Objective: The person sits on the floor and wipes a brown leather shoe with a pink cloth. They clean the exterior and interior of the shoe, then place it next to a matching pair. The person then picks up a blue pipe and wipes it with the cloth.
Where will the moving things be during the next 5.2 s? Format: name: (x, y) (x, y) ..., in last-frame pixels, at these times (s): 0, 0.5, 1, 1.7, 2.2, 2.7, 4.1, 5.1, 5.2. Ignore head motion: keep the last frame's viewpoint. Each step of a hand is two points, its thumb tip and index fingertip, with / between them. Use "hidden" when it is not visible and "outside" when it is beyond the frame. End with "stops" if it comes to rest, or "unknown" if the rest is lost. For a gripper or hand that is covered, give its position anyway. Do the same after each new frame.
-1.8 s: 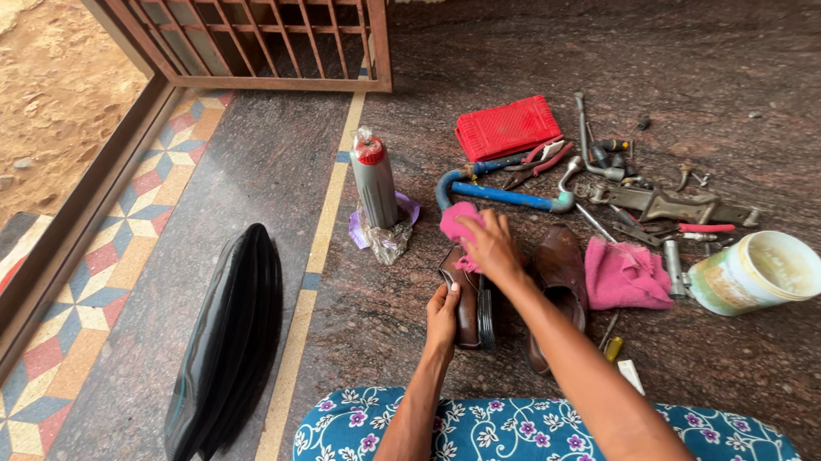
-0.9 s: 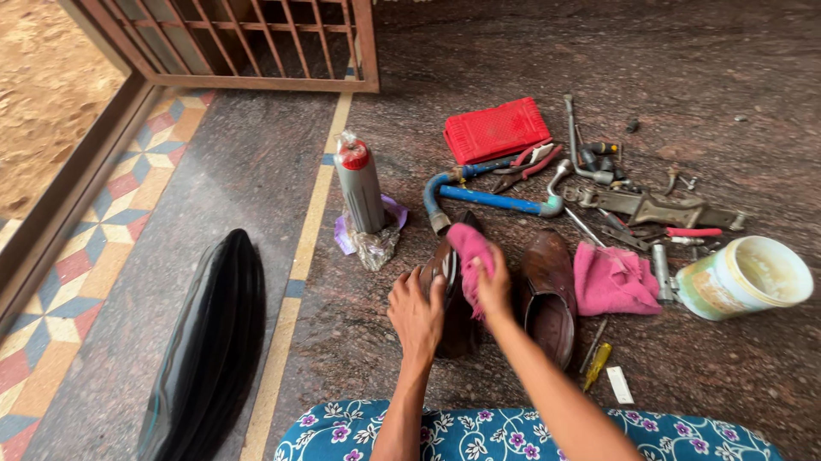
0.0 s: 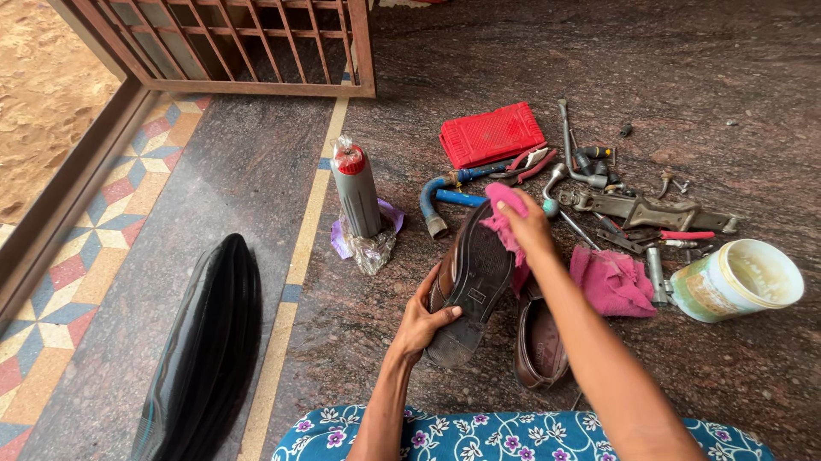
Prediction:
brown leather shoe: (470, 282) (461, 247) (439, 283) (425, 286) (413, 287) (405, 288) (400, 281) (433, 277) (434, 273)
pink cloth with frayed edge: (508, 218) (471, 219) (402, 305) (420, 284) (483, 261) (474, 260) (444, 302) (410, 286) (421, 270)
left hand: (462, 312)/(441, 265) (471, 294)/(419, 232) (409, 300)/(402, 272) (395, 300)/(376, 278) (386, 302)/(366, 287) (370, 301)/(355, 296) (357, 304)/(350, 304) (387, 302)/(370, 296) (389, 295)/(372, 288)
right hand: (499, 206)/(506, 192) (478, 254)/(467, 198) (385, 350)/(371, 323) (434, 287)/(421, 266) (489, 251)/(483, 242) (469, 268)/(471, 237) (449, 322)/(443, 295) (419, 312)/(402, 275) (434, 300)/(419, 263)

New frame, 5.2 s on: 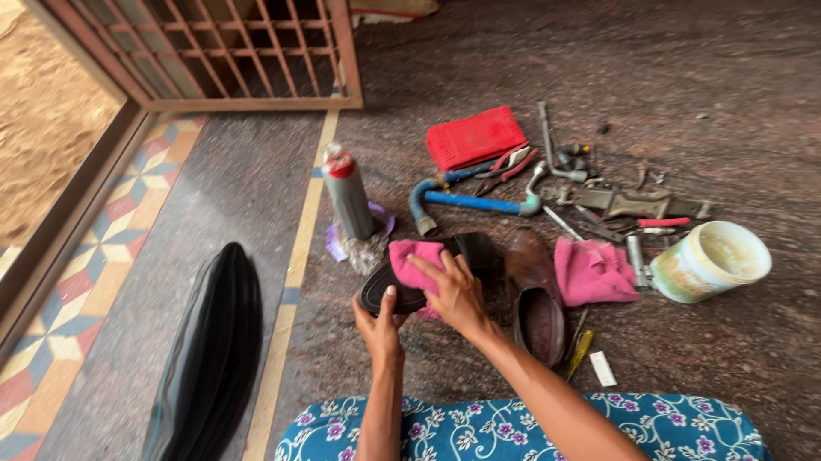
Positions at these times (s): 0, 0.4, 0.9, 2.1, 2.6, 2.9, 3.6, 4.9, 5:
brown leather shoe: (430, 269) (426, 281) (415, 282) stops
brown leather shoe: (534, 298) (534, 298) (534, 298) (504, 308) (504, 302) (498, 297) (474, 289) (497, 275) (507, 268)
pink cloth with frayed edge: (417, 265) (564, 273) (511, 322) (502, 280) (508, 266) (509, 318) (548, 242) (557, 279) (562, 281)
left hand: (387, 290)/(371, 285) (388, 325)/(407, 309) (349, 333)/(359, 299) (498, 326)/(499, 308) (490, 302)/(499, 288) (467, 291)/(494, 284) (507, 310)/(502, 301) (491, 294)/(480, 287) (491, 290)/(470, 277)
right hand: (431, 293)/(414, 259) (563, 258)/(581, 232) (510, 305)/(514, 289) (512, 299)/(488, 271) (523, 288)/(501, 262) (515, 335)/(497, 304) (555, 255)/(542, 230) (564, 289)/(548, 261) (571, 292)/(559, 260)

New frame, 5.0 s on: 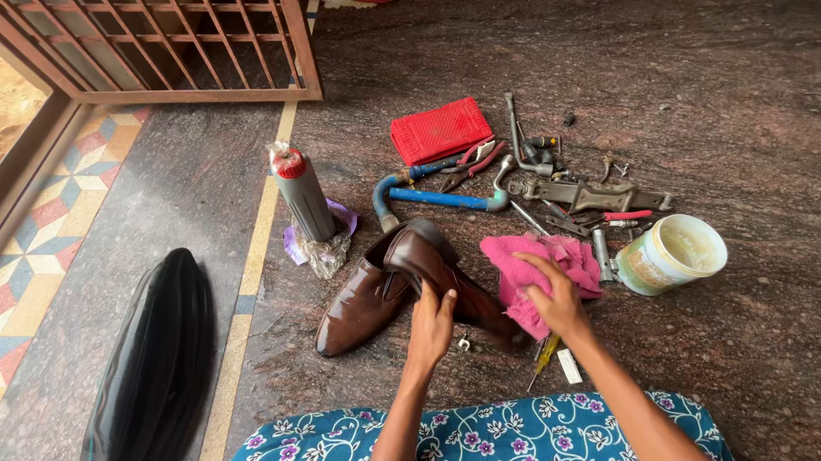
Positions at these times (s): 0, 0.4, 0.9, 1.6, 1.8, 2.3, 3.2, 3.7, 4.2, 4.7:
brown leather shoe: (449, 282) (437, 297) (443, 318) (475, 237) (481, 241) (498, 244) (428, 289) (420, 298) (423, 301) (427, 317)
pink cloth with frayed edge: (520, 279) (439, 289) (432, 235) (550, 216) (555, 238) (568, 289) (435, 286) (461, 291) (499, 264) (435, 296)
left hand: (449, 291)/(429, 277) (405, 277)/(430, 283) (418, 280)/(439, 261) (510, 274)/(495, 252) (506, 222)/(505, 219) (493, 281)/(498, 267) (370, 297)/(378, 300) (357, 295)/(363, 302) (371, 296)/(365, 305) (407, 281)/(442, 280)
right hand: (529, 290)/(517, 258) (438, 316)/(432, 276) (432, 248)/(435, 222) (559, 191)/(567, 169) (553, 248)/(556, 208) (580, 295)/(576, 259) (442, 303)/(431, 283) (462, 304)/(458, 284) (490, 268)/(491, 247) (441, 315)/(424, 284)

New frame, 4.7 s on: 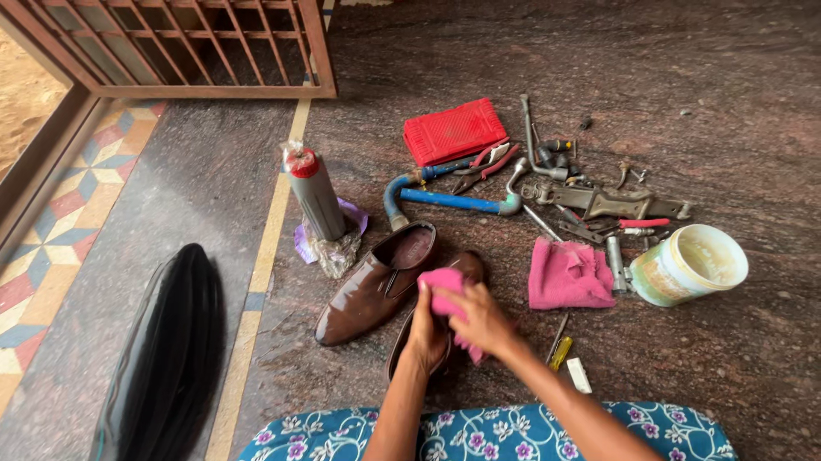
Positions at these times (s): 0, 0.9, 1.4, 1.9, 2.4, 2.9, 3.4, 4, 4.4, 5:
brown leather shoe: (439, 320) (460, 321) (477, 312) (468, 313) (469, 312) (471, 310) (471, 313) (470, 313) (467, 314) (470, 307)
pink cloth with frayed edge: (448, 300) (636, 306) (709, 376) stops
folded pink cloth: (570, 274) (570, 274) (570, 274) (508, 303) (489, 288) (486, 291) (493, 256) (477, 288) (497, 268) (496, 261)
left hand: (420, 283)/(455, 283) (472, 303)/(478, 292) (472, 289)/(492, 285) (462, 286)/(485, 282) (453, 283)/(481, 279) (448, 281)/(472, 271) (470, 283)/(484, 278) (480, 299)/(482, 288) (477, 300)/(476, 317) (441, 278)/(472, 272)
right hand: (454, 319)/(437, 287) (638, 324)/(632, 283) (599, 300)/(571, 273) (491, 304)/(497, 288) (490, 293)/(472, 273) (485, 293)/(474, 274) (496, 266)/(481, 247) (459, 295)/(448, 291) (461, 277)/(449, 274) (493, 265)/(479, 253)

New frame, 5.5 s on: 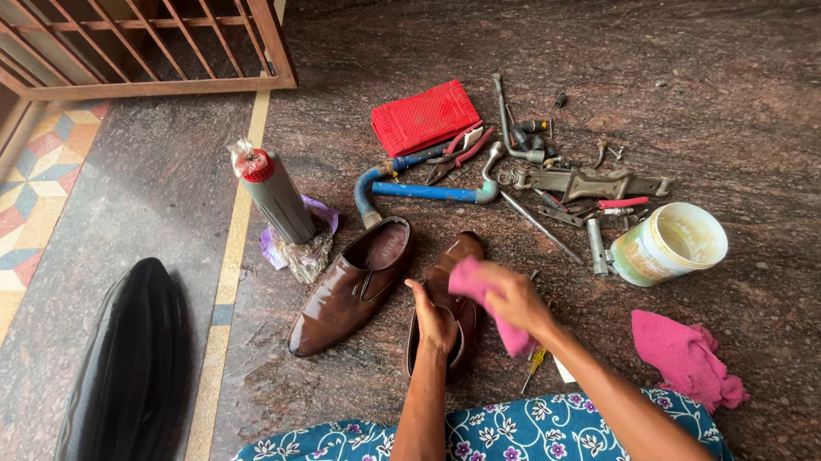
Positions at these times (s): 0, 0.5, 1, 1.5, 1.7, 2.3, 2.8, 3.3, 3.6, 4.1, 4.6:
brown leather shoe: (446, 302) (448, 296) (448, 301) (452, 293) (442, 291) (434, 294) (450, 303) (436, 292) (464, 272) (478, 268) (401, 291)
folded pink cloth: (490, 301) (466, 251) (474, 275) (476, 279) (469, 268) (457, 333) (442, 262) (471, 344) (527, 334) (546, 254) (400, 267)
left hand: (407, 283)/(445, 264) (413, 274)/(446, 257) (411, 276)/(443, 259) (478, 331)/(465, 312) (458, 305)/(449, 290) (395, 301)/(453, 294) (430, 291)/(457, 286) (418, 293)/(472, 311) (464, 268)/(488, 275) (506, 288)/(495, 268) (340, 261)/(389, 231)
right hand: (492, 295)/(473, 276) (441, 243)/(439, 234) (452, 273)/(449, 251) (466, 267)/(458, 247) (457, 255)/(454, 235) (445, 351)/(431, 316) (432, 261)/(423, 241) (474, 363)/(431, 349) (505, 350)/(517, 298) (521, 266)/(557, 207) (405, 298)/(392, 267)

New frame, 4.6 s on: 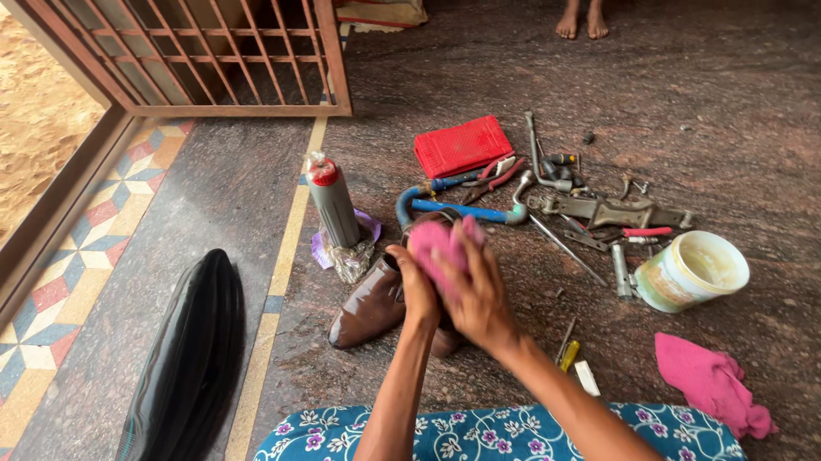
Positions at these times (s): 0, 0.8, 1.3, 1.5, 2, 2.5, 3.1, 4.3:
brown leather shoe: (439, 282) (433, 296) (406, 278) (416, 286) (457, 328) (458, 313) (465, 325) (458, 315)
folded pink cloth: (443, 254) (408, 240) (443, 314) (473, 327) (510, 290) (467, 319) (522, 284) (471, 301)
left hand: (389, 248)/(430, 230) (377, 260)/(416, 234) (364, 254)/(379, 243) (370, 249)/(383, 245) (448, 307)/(479, 316) (423, 316)/(464, 294) (485, 331)/(494, 319) (443, 288)/(471, 284)
right hand: (444, 282)/(437, 251) (407, 250)/(400, 221) (435, 347)/(435, 310) (454, 342)/(461, 294) (522, 306)/(485, 282) (461, 331)/(445, 309) (515, 278)/(511, 257) (466, 302)/(456, 278)

